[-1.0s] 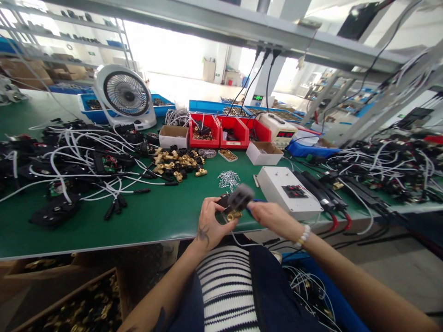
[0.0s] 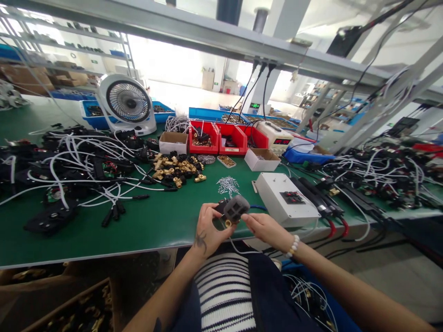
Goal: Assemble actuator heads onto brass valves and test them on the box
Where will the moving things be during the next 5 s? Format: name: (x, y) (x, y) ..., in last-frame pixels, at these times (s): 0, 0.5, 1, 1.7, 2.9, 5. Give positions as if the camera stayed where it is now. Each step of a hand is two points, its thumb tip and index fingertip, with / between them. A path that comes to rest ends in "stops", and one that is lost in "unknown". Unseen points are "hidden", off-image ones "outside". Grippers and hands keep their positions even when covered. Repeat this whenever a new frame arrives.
grey-headed mallet with black handle: (240, 209) (261, 191) (244, 207) (286, 211) (266, 157) (271, 150)
black actuator with brass valve and white cable: (224, 213) (227, 213) (226, 214) (249, 218) (227, 217) (247, 215)
left hand: (233, 224)/(222, 218) (233, 224)/(222, 218) (233, 224)/(222, 218) (258, 240)/(245, 220) (231, 223)/(225, 212) (243, 211)/(242, 207)
right hand: (244, 209)/(259, 227) (249, 202)/(261, 223) (243, 210)/(256, 225) (273, 215)/(269, 220) (263, 141)/(261, 143) (267, 213)/(258, 205)

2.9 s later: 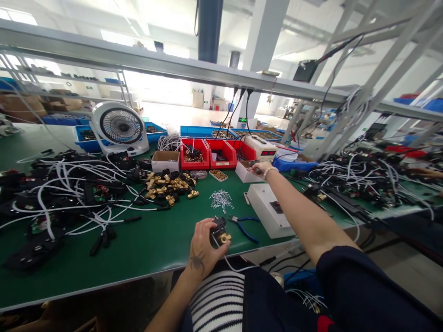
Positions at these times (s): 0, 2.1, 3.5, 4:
grey-headed mallet with black handle: (252, 169) (244, 160) stops
black actuator with brass valve and white cable: (219, 231) (236, 229) (267, 225) (269, 226)
left hand: (224, 237)/(217, 226) (232, 225)/(232, 220) (282, 233)/(259, 213) (288, 233)/(262, 212)
right hand: (248, 154)/(247, 156) (253, 224)/(246, 217) (261, 190)/(261, 189) (262, 190)/(261, 189)

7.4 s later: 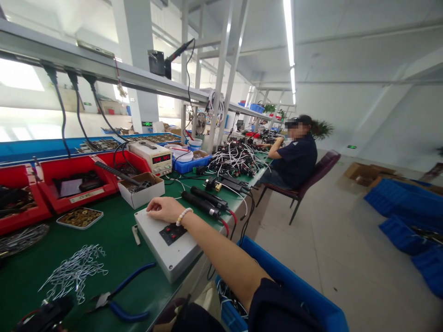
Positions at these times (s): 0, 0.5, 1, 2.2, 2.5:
right hand: (148, 215)/(149, 214) (143, 211)/(147, 209) (143, 214)/(146, 214) (148, 208)/(150, 210) (149, 206)/(150, 212)

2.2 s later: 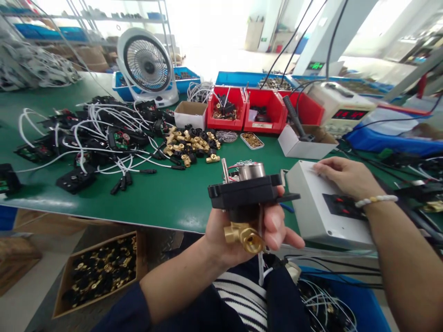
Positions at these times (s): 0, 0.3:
left hand: (261, 182)/(282, 191) (262, 193)/(287, 191)

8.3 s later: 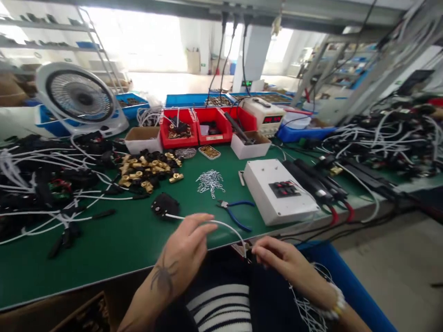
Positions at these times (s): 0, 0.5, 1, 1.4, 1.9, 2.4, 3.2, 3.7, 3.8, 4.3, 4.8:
black actuator head with white cable: (165, 207) (165, 207) (165, 207) (165, 207) (165, 207) (165, 207) (165, 207) (162, 203) (163, 204) (183, 199) (246, 227)
white test cable with black connector: hidden hidden (264, 246) (306, 245) (303, 244) (301, 245) (278, 254) (244, 252) (244, 252) (244, 252) hidden
left hand: (202, 234)/(218, 229) (246, 269)/(257, 259) (256, 247)/(251, 254) (265, 244)/(272, 228) (274, 251)/(265, 245) (273, 252)/(269, 251) (263, 255)/(258, 260) (159, 199)/(151, 199) (160, 200)/(152, 197) (185, 209)/(169, 186) (230, 247)/(235, 225)
right hand: (251, 248)/(251, 258) (265, 235)/(265, 238) (264, 245)/(259, 245) (325, 244)/(312, 238) (322, 238)/(302, 235) (322, 239)/(303, 237) (277, 255)/(271, 275) (286, 157)/(282, 156) (271, 157)/(269, 160) (265, 160)/(265, 164) (237, 239)/(234, 209)

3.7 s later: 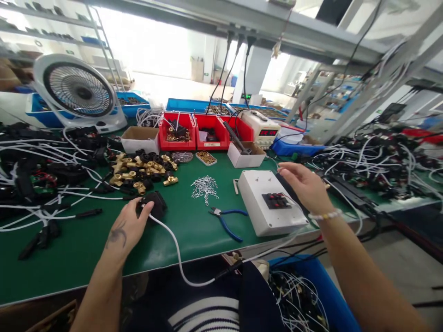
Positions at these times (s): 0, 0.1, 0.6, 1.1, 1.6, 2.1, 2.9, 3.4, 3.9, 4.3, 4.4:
black actuator head with white cable: (152, 206) (154, 207) (176, 203) (237, 236) (240, 255) (239, 255) (233, 267) (228, 262) (228, 260) (229, 255) (229, 255)
left hand: (150, 201)/(141, 200) (151, 202)/(143, 198) (177, 214)/(163, 189) (220, 256)/(227, 234) (203, 243)/(211, 244) (211, 252)/(212, 253) (217, 260)/(226, 261) (214, 258)/(217, 253) (213, 257)/(216, 260) (210, 251)/(217, 246) (213, 254)/(217, 251)
right hand: (279, 170)/(275, 168) (265, 168)/(263, 171) (259, 170)/(259, 174) (228, 249)/(226, 217) (225, 284)/(231, 226) (221, 280)/(233, 228) (218, 286)/(216, 236) (214, 282)/(215, 233) (215, 268)/(217, 229) (212, 271)/(219, 229) (213, 275)/(218, 230)

